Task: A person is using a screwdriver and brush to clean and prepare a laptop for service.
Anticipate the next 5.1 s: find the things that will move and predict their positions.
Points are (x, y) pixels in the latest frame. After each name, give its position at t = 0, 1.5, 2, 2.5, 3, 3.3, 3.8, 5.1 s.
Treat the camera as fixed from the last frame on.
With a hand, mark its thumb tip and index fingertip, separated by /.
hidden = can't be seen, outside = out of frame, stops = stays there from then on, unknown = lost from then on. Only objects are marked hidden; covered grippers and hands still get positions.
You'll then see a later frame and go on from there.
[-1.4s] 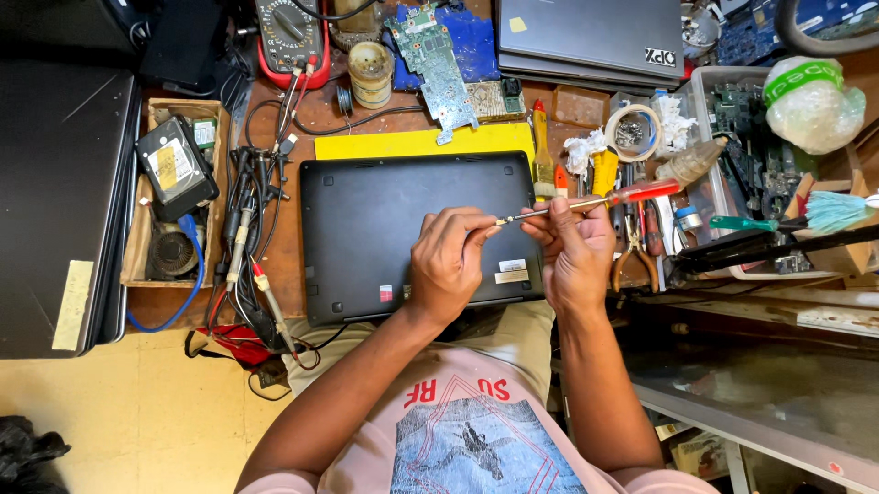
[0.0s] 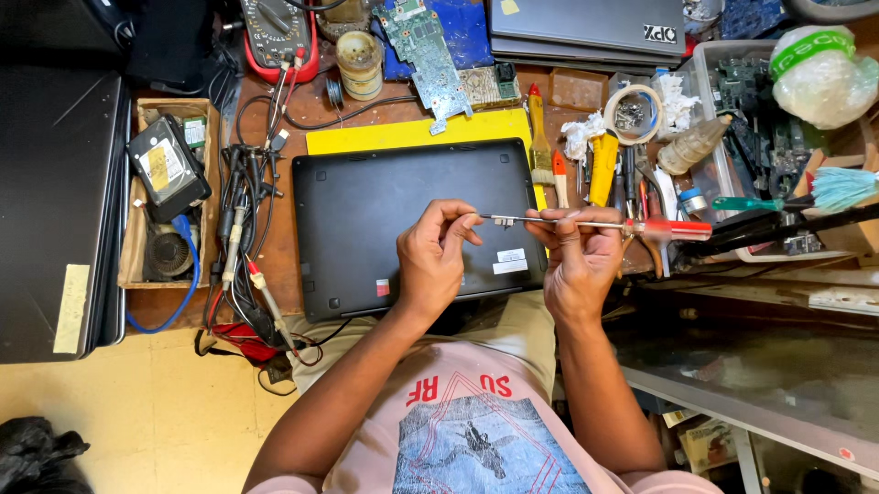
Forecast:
red-handled screwdriver: (611, 225) (691, 273) (631, 255) (619, 261) (640, 253) (636, 258) (624, 262) (573, 189)
left hand: (466, 213)/(471, 217) (553, 271)/(541, 221) (534, 258)/(544, 241) (569, 285)/(586, 262) (568, 275)/(610, 272) (593, 272)/(596, 280) (572, 267)/(602, 269) (458, 242)/(469, 217)
right hand: (568, 217)/(573, 220) (620, 257)/(630, 266) (580, 264)/(588, 267) (571, 269)/(596, 276) (619, 258)/(626, 221) (605, 254)/(625, 205) (607, 270)/(621, 221) (495, 215)/(487, 209)

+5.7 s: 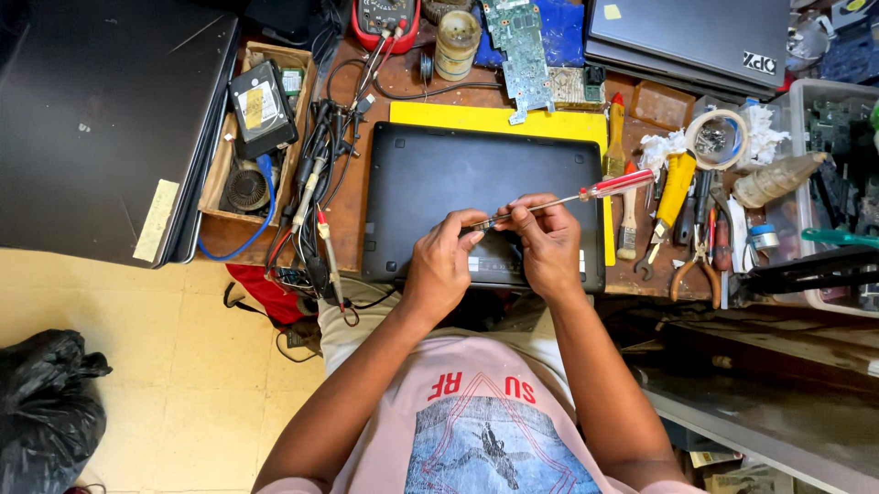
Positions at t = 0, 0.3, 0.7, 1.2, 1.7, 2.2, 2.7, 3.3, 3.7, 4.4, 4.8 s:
red-handled screwdriver: (577, 196) (573, 201) (577, 206) (578, 223) (535, 218) (399, 218) (386, 231) (391, 217) (386, 234) (352, 236) (335, 246)
left hand: (480, 232)/(484, 216) (483, 230)/(478, 234) (474, 221)/(472, 228) (427, 213)/(432, 213) (399, 223)/(407, 216) (307, 262)/(313, 243) (334, 272)/(342, 262) (341, 279)/(347, 269) (338, 274)/(347, 264) (355, 271)/(373, 246) (334, 267)/(367, 255)
right hand: (518, 207)/(515, 206) (511, 211)/(510, 211) (515, 209)/(514, 209) (504, 216)/(506, 215) (459, 218)/(461, 217) (356, 260)/(362, 258) (351, 270)/(352, 269) (346, 266)/(352, 263) (340, 278)/(354, 275) (312, 271)/(290, 246) (300, 295)/(266, 227)

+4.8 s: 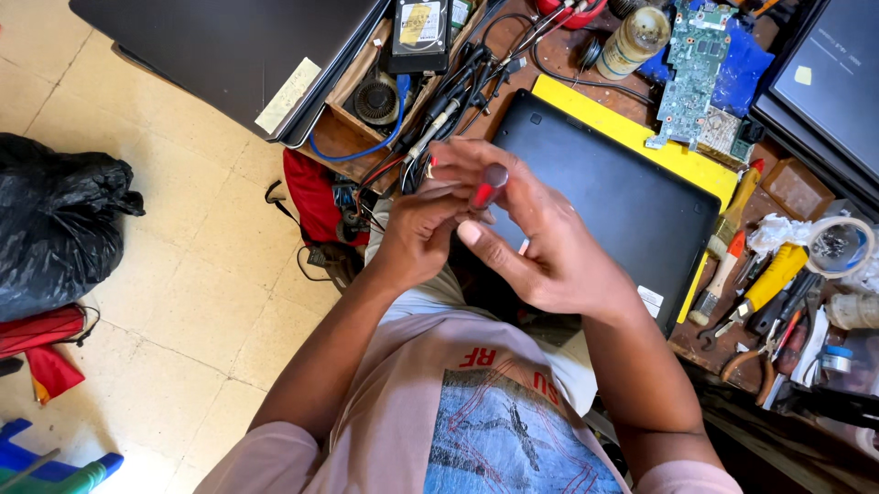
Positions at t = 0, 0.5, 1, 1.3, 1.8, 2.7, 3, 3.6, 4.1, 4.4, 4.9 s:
red-handled screwdriver: (483, 193) (490, 205) (495, 185) (660, 158) (691, 193) (689, 230) (687, 230) (696, 181) (618, 54) (591, 31) (595, 15)
left hand: (451, 212)/(489, 214) (461, 217)/(486, 226) (476, 209)/(487, 211) (536, 196)/(549, 184) (588, 170)/(590, 159) (585, 139)/(586, 149) (587, 137)/(586, 150) (544, 100)/(549, 101) (510, 107)/(516, 68) stops
right hand: (464, 230)/(453, 148) (465, 227)/(451, 165) (472, 201)/(500, 184) (614, 167)/(622, 145) (625, 175)/(625, 174) (640, 186)/(644, 189) (633, 182)/(638, 185) (624, 139)/(627, 134) (552, 77)/(555, 78) (538, 71)/(553, 75) (538, 54)/(560, 67)

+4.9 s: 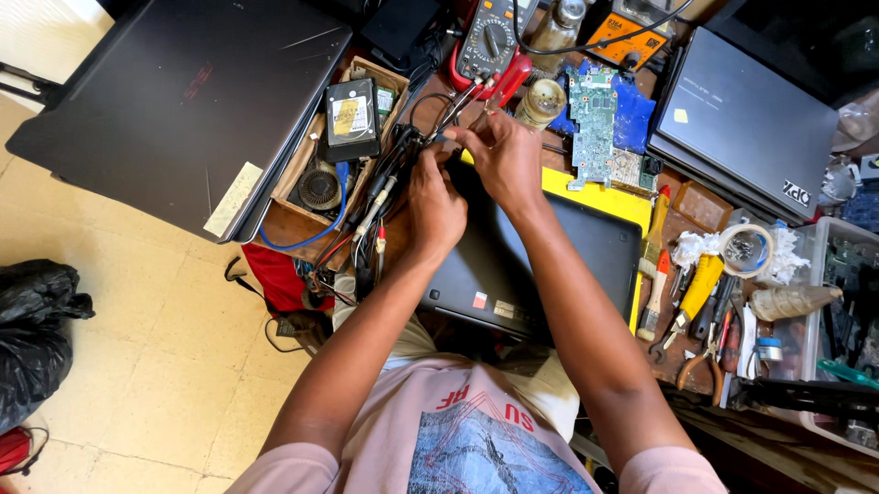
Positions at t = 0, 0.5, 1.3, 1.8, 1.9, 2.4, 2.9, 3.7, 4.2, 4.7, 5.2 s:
red-handled screwdriver: (497, 99) (484, 99) (507, 103) (573, 136) (588, 161) (587, 186) (594, 196) (592, 197) (588, 195) (608, 155) (579, 142)
left hand: (445, 176)/(447, 146) (446, 176)/(447, 146) (451, 177)/(447, 149) (475, 178)/(475, 164) (487, 188)/(490, 183) (503, 200)/(503, 200) (488, 179)/(490, 193) (486, 181)/(485, 192) (490, 182)/(490, 190) (506, 212)/(507, 187) (534, 189)/(529, 165)
right hand: (456, 134)/(477, 142) (450, 132)/(472, 143) (463, 133)/(484, 145) (520, 138)/(519, 154) (543, 157)/(538, 168) (538, 184)/(541, 184) (551, 186)/(552, 186) (549, 187)/(552, 188) (548, 185)/(549, 190) (553, 167)/(558, 173) (532, 161)/(551, 181)

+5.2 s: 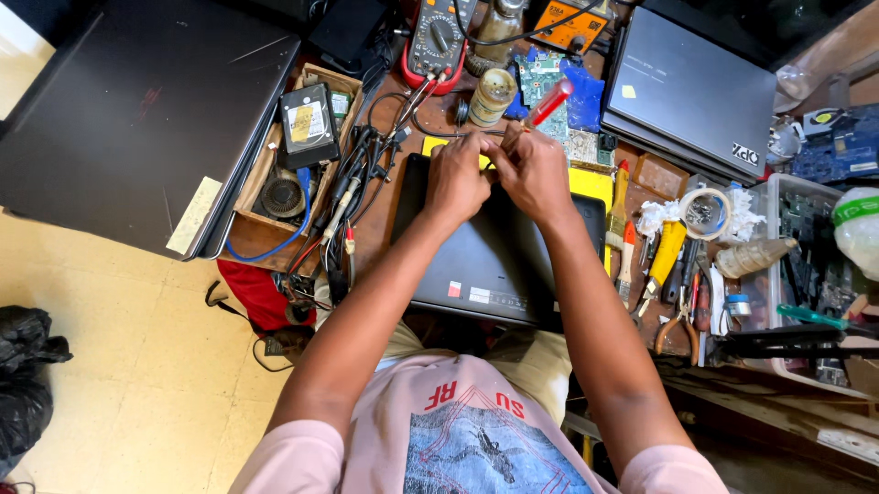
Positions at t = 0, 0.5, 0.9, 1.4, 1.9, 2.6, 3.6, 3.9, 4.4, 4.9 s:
red-handled screwdriver: (530, 123) (514, 114) (517, 117) (526, 110) (525, 102) (590, 122) (625, 221) (634, 226) (634, 227) (641, 221)
left hand: (495, 175)/(487, 151) (493, 152)/(496, 161) (503, 156)/(501, 152) (511, 156)/(504, 141) (489, 151)/(502, 154) (518, 160)/(516, 153) (540, 187)/(542, 192) (528, 171)/(531, 181) (536, 180)/(539, 197) (539, 184)/(551, 186)
right hand: (487, 146)/(508, 163) (483, 144)/(494, 132) (489, 136)/(504, 143) (502, 102)/(553, 111) (515, 102)/(545, 99) (565, 129)/(570, 121) (575, 206)/(574, 201) (594, 208)/(592, 202) stops

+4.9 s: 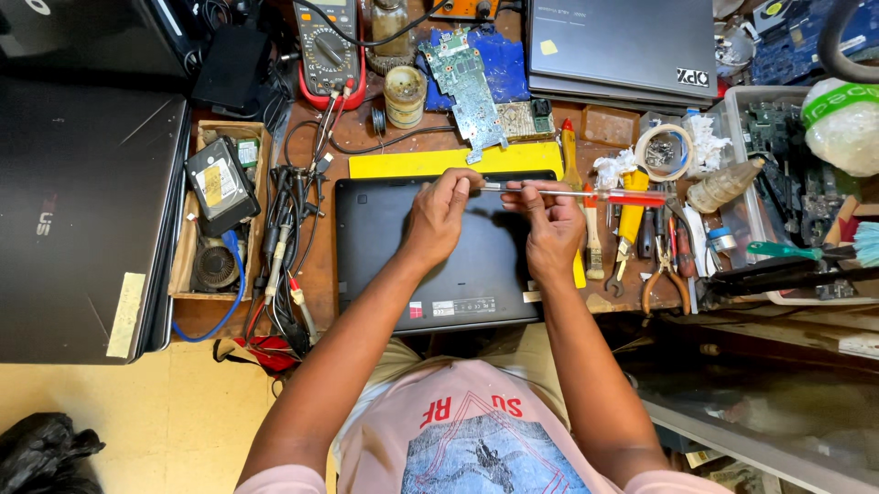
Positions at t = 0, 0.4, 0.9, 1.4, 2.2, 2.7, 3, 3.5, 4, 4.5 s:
red-handled screwdriver: (580, 193) (569, 137) (543, 128) (526, 122) (541, 126) (548, 141) (566, 194) (568, 198) (572, 204) (580, 196)
left hand: (465, 182)/(479, 179) (468, 193)/(474, 171) (469, 194)/(472, 171) (472, 192)/(472, 171) (469, 193)/(469, 172) (472, 193)/(471, 172) (487, 202)/(490, 193) (478, 201)/(493, 209) (468, 187)/(468, 195) (472, 185)/(476, 184)
right hand: (530, 187)/(525, 184) (517, 158)/(517, 163) (496, 154)/(500, 129) (498, 153)/(486, 131) (488, 151)/(502, 136) (500, 159)/(500, 163) (516, 194)/(512, 186) (510, 198)/(504, 193) (530, 194)/(523, 188) (552, 184)/(530, 182)

